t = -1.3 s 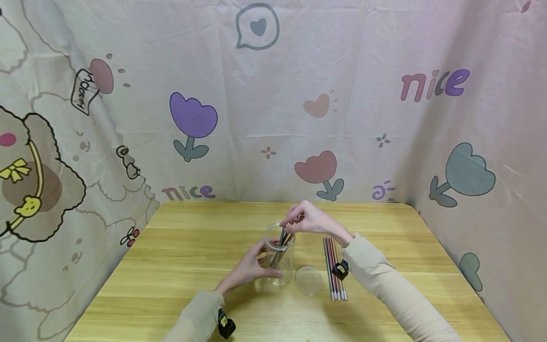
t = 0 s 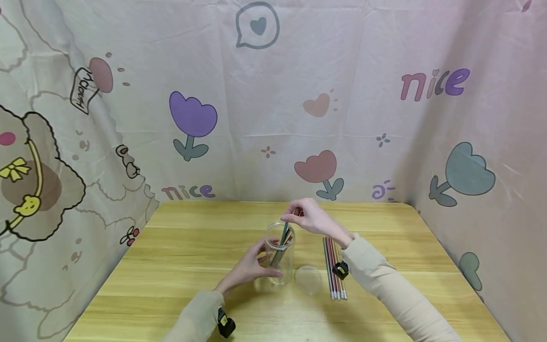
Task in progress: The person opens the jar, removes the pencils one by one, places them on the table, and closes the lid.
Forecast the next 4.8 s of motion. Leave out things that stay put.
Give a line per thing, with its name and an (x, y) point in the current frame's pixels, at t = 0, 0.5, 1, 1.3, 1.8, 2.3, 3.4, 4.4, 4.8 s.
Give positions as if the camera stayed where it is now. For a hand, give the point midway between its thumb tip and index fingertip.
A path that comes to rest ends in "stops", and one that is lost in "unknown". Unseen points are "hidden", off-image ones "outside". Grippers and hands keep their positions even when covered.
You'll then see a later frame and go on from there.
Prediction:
teal striped pencil: (280, 244) (286, 231) (288, 224) (289, 219) (296, 212) (311, 203) (341, 222) (343, 243) (345, 253)
right hand: (279, 223) (284, 202) (285, 205) (291, 202) (305, 191) (327, 179) (338, 190) (334, 218) (336, 227)

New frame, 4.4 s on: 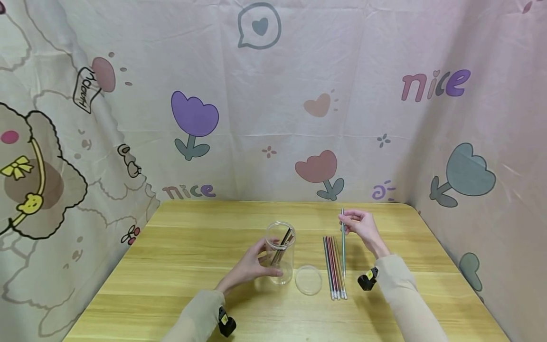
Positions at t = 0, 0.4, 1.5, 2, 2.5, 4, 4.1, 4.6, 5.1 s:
teal striped pencil: (344, 243) (345, 253) (346, 263) stops
right hand: (335, 218) (337, 227) (336, 238) (336, 241) (337, 244) stops

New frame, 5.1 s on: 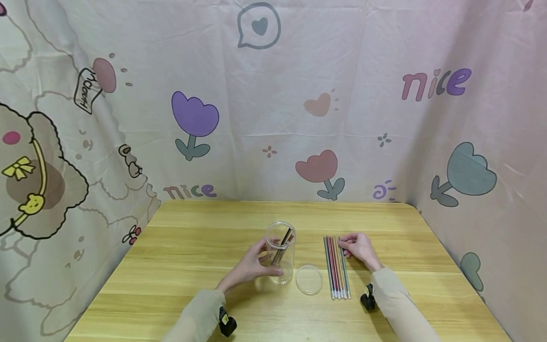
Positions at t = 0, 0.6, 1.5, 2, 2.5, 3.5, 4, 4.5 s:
right hand: (337, 246) (337, 245) (331, 228) (315, 219) (293, 225) (282, 230) stops

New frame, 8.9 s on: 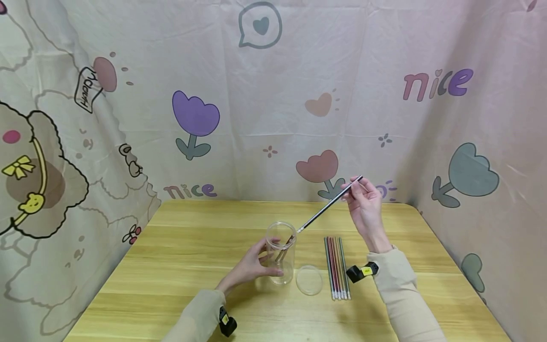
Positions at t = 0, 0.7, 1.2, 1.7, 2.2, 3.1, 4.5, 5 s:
dark blue striped pencil: (329, 205) (344, 220) (346, 230) (346, 237) (348, 244) (350, 255) (350, 262) (350, 265)
right hand: (349, 181) (350, 189) (343, 198) (339, 207) (338, 214) (340, 228) (341, 237) (342, 240)

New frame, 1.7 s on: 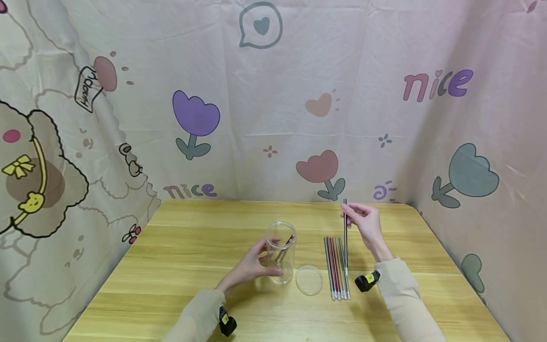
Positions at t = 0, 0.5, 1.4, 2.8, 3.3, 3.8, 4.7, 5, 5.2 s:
dark blue striped pencil: (346, 237) (348, 244) (350, 255) (350, 262) (350, 265) stops
right hand: (339, 207) (338, 214) (340, 229) (341, 238) (342, 240) (341, 243) stops

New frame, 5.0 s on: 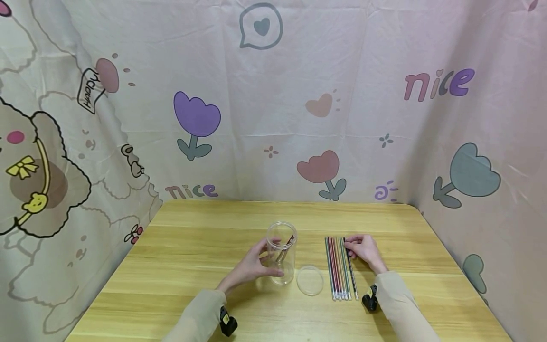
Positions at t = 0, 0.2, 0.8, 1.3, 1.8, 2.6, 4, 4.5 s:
right hand: (342, 246) (342, 246) (342, 246) (342, 244) (341, 239) (335, 223) (296, 229) (288, 233)

